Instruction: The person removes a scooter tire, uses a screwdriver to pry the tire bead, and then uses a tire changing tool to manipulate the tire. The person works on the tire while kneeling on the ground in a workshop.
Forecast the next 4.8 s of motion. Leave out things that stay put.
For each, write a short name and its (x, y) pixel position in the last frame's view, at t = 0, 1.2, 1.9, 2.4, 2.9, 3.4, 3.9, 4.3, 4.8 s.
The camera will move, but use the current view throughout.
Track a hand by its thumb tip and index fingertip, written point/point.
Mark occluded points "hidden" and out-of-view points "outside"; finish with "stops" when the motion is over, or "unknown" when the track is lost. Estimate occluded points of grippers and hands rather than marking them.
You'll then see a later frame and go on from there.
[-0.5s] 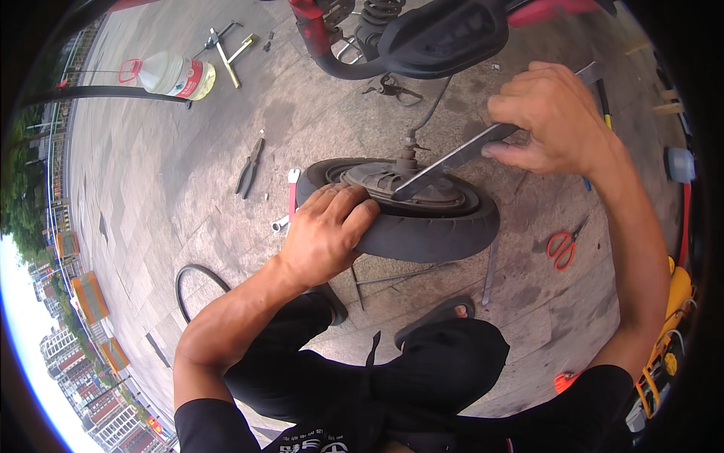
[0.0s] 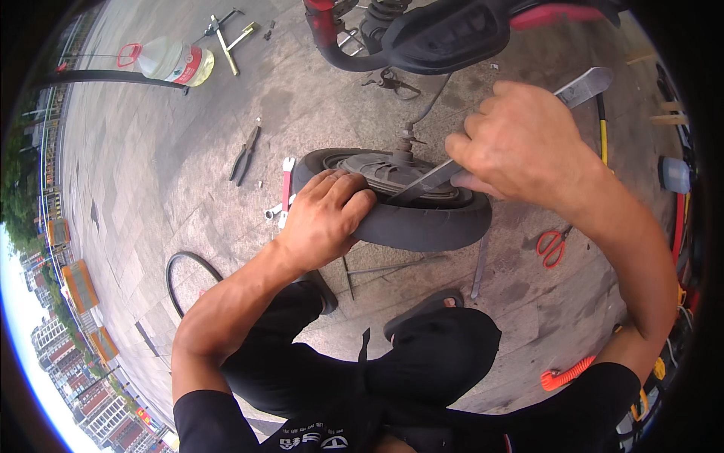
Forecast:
scooter wheel with black tire: (393, 198) (392, 179) (409, 156) (418, 150) (424, 156) (426, 152) (419, 148) (428, 150) (436, 148)
flat steel tire lever: (500, 138) hidden (594, 196) (550, 259) (534, 222) (511, 184) (456, 211) (418, 177) (392, 171)
left hand: (362, 222)/(372, 197) (385, 161)/(400, 137) (408, 140)/(420, 105) (405, 127)/(412, 91) (427, 128)/(431, 87) (427, 123)/(433, 79) (429, 125)/(434, 87) (419, 139)/(428, 67) (402, 146)/(415, 64)
right hand: (470, 156)/(484, 151) (480, 119)/(506, 116) (595, 224)/(590, 206) (563, 312)/(571, 284) (564, 305)/(567, 274) (528, 255)/(534, 209) (456, 268)/(474, 252) (390, 215)/(404, 210) (360, 200)/(367, 193)

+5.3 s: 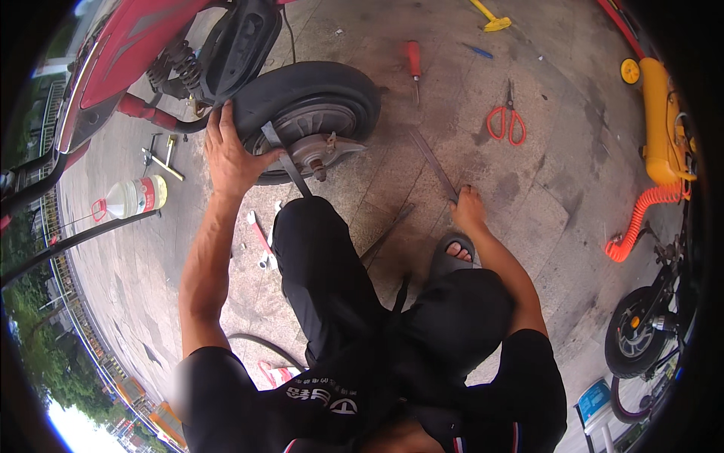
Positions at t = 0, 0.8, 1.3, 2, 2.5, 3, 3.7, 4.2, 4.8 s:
flat steel tire lever: (438, 169) (431, 118) (421, 74) (455, 125) (481, 148) (408, 90) (374, 65) (364, 90) (349, 131)
left hand: (278, 150)/(228, 99) (304, 95)/(294, 67) (305, 96)/(297, 71) (303, 96)/(294, 71) (304, 94)/(295, 73) (304, 94)/(297, 75) (307, 93)/(299, 75) (311, 98)/(302, 78) (316, 100)/(300, 69)
right hand: (451, 206)/(464, 190) (489, 149)/(483, 136) (492, 86)/(484, 68) (468, 128)/(447, 106) (473, 150)/(484, 124) (456, 104)/(438, 90) (413, 56)/(394, 55) (412, 100)/(394, 87) (368, 156)/(370, 149)

